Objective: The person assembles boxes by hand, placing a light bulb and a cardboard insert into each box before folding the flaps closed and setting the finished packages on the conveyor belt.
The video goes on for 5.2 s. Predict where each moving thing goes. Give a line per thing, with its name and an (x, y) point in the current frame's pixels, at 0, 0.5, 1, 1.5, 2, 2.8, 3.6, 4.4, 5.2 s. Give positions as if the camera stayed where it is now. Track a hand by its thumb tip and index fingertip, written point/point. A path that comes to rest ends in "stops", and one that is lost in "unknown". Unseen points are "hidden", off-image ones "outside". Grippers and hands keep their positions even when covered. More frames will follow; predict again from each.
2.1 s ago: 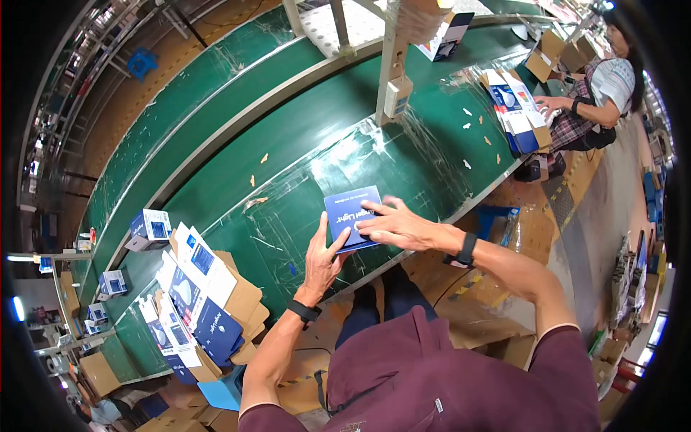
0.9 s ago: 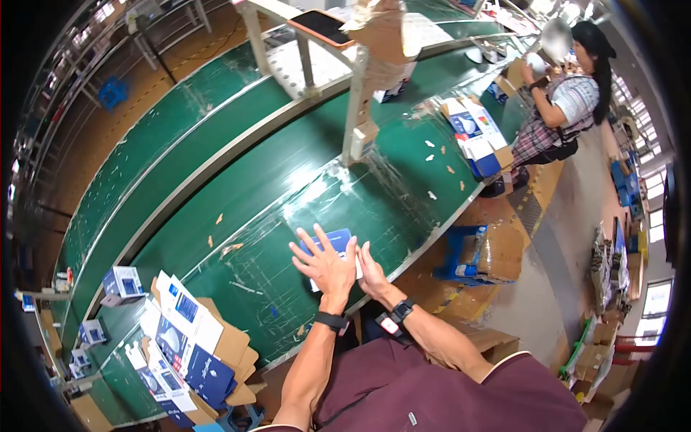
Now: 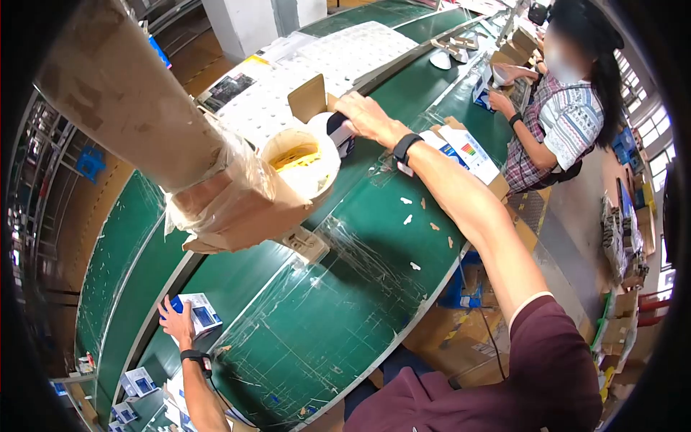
blue and white light bulb box: (195, 315) (184, 330) (147, 396) stops
blue and white light bulb box: (333, 127) (389, 328) outside outside (325, 428) outside outside (277, 416) (274, 431)
left hand: (187, 305)/(165, 296) (174, 298)/(147, 297) (327, 383)/(328, 386) (323, 374)/(324, 373) (329, 374)/(330, 368) (289, 418)/(262, 400) (316, 405)/(313, 402) (309, 398)/(306, 384) (299, 404)/(296, 393)
right hand: (346, 121)/(335, 104) (412, 256)/(412, 245) (339, 386)/(331, 387) (331, 386)/(320, 378) (337, 390)/(319, 387) (310, 378)/(308, 375) (344, 378)/(341, 380) (304, 362)/(299, 333) (303, 413)/(284, 394)

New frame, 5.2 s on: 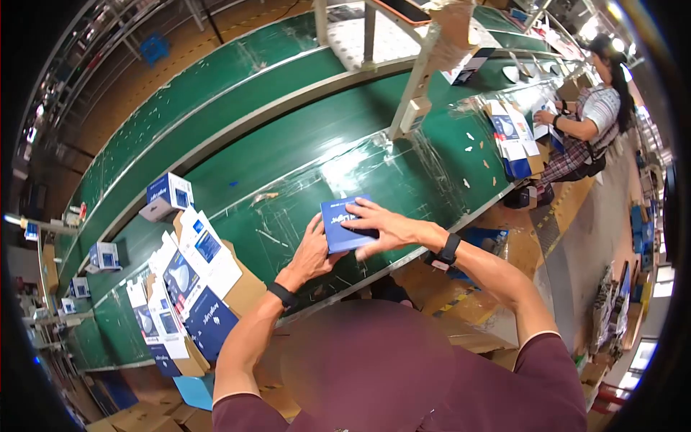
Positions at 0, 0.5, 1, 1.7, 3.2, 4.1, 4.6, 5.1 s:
blue and white light bulb box: (348, 225) (344, 224) (348, 228) (340, 214) (242, 155) (173, 195) stops
blue and white light bulb box: (469, 67) (469, 67) (469, 67) (469, 67) (434, 51) (391, 210) (389, 218) (386, 216)
left hand: (345, 251)/(351, 232) (336, 251)/(332, 230) (332, 257)/(328, 231) (335, 240)/(312, 219) (242, 141)/(226, 122) (404, 218)/(400, 227) (407, 229)/(406, 229) (390, 212)/(390, 206)
right hand: (358, 247)/(343, 223) (357, 245)/(351, 230) (361, 242)/(349, 225) (365, 245)/(362, 224) (448, 58)/(448, 51) (413, 227)/(416, 220) (412, 233)/(408, 205) (408, 229)/(404, 204)

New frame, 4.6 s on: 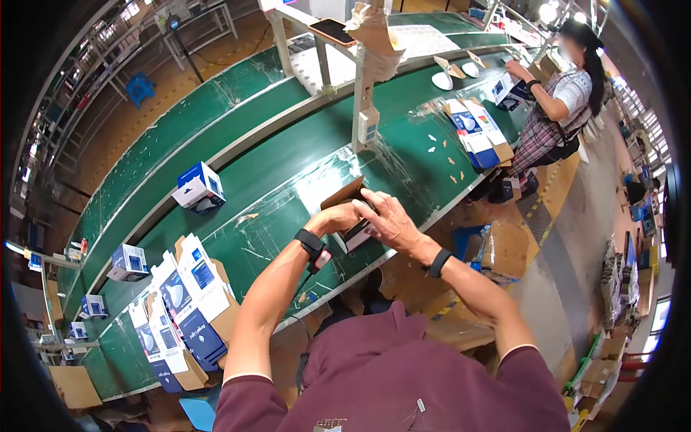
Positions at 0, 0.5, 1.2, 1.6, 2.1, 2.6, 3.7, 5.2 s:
blue and white light bulb box: (351, 219) (341, 215) (331, 216) (340, 214) (334, 222) (310, 240) stops
left hand: (368, 226)/(368, 227) (348, 212)/(349, 208) (339, 247)/(334, 222) (346, 250)/(343, 236) (325, 255)/(325, 254) (319, 274)/(323, 255) (302, 270)/(301, 252) (333, 227)/(295, 206)
right hand: (371, 228)/(356, 200) (363, 223)/(352, 200) (361, 253)/(352, 220) (355, 246)/(352, 234) (343, 256)/(345, 244) (319, 245)/(319, 222) (317, 253)/(310, 249) (340, 238)/(329, 240)

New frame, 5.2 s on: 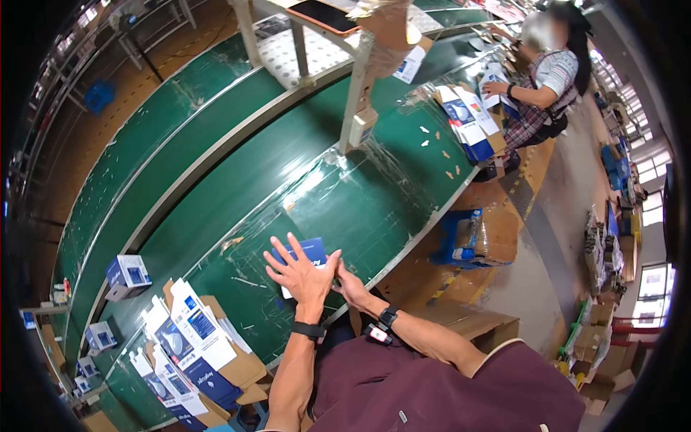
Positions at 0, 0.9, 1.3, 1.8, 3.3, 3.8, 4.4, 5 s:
blue and white light bulb box: (302, 266) (200, 220) (181, 221) (124, 297) stops
blue and white light bulb box: (410, 63) (397, 63) (418, 97) (351, 222) (333, 224) (337, 219) (335, 215) (325, 224)
left hand: (335, 254)/(289, 236) (194, 206)/(174, 202) (172, 202)/(149, 202) (309, 234)/(267, 200) (345, 240)/(341, 247) (342, 229)/(334, 234) (344, 238)/(337, 240) (271, 253)/(260, 227)
right hand: (342, 260)/(327, 259) (431, 44)/(424, 42) (442, 86)/(441, 81) (394, 242)/(385, 244) (353, 246)/(356, 237) (357, 242)/(349, 234) (354, 247)/(338, 222) (335, 230)/(330, 216)

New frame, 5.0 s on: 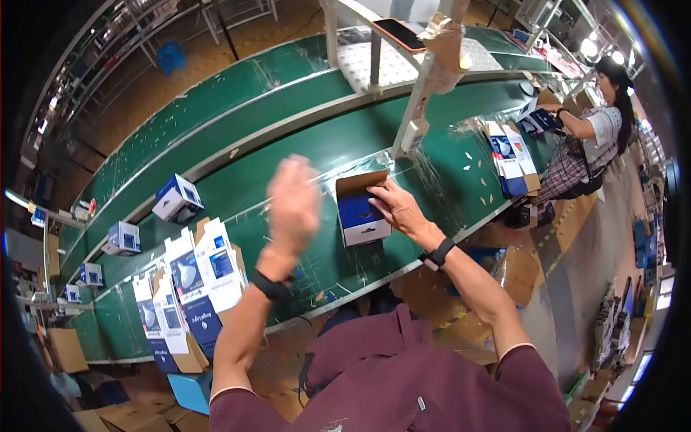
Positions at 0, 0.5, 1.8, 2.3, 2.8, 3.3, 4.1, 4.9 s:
blue and white light bulb box: (363, 210) (363, 222) (345, 230) (352, 229) (352, 230) (349, 216) (285, 160) (240, 161)
blue and white light bulb box: (540, 121) (540, 121) (540, 121) (540, 121) (540, 121) (540, 121) (540, 121) (482, 104)
left hand: (319, 197)/(318, 173) (363, 260)/(357, 252) (348, 264)/(358, 240) (346, 271)/(349, 249) (332, 270)/(349, 255) (333, 242)/(313, 226) (280, 164)/(258, 142) (231, 150)/(211, 139)
right hand: (373, 203)/(372, 190) (383, 252)/(382, 248) (359, 250)/(349, 227) (380, 271)/(370, 256) (380, 267)/(365, 252) (363, 240)/(375, 218) (494, 89)/(500, 73) (494, 130)/(493, 127)

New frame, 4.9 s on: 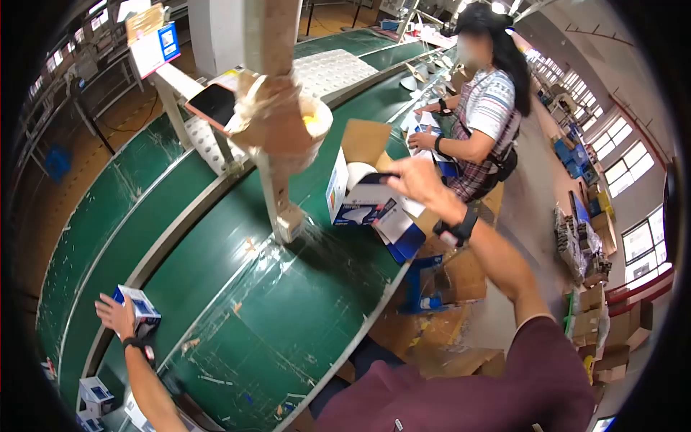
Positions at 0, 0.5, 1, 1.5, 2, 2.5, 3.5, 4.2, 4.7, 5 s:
blue and white light bulb box: (136, 310) (106, 377) stops
blue and white light bulb box: (360, 186) (290, 326) (288, 330) (285, 329) (286, 340) (287, 323) (300, 329) (302, 339) (279, 346) (275, 346)
left hand: (123, 298)/(101, 293) (312, 349)/(321, 344) (308, 350)/(309, 349) (308, 340)/(304, 333) (239, 331)/(241, 321) (292, 366)/(283, 351) (252, 389)/(226, 387) (207, 329)/(184, 320) (268, 385)/(245, 362) (288, 384)/(277, 381)
right hand: (387, 180)/(384, 176) (317, 359)/(318, 355) (315, 357)/(315, 351) (313, 354)/(299, 346) (307, 349)/(299, 340) (319, 356)/(295, 340) (323, 357)/(319, 360) (324, 364)/(311, 361) (301, 371)/(291, 367) (298, 331)/(292, 306)

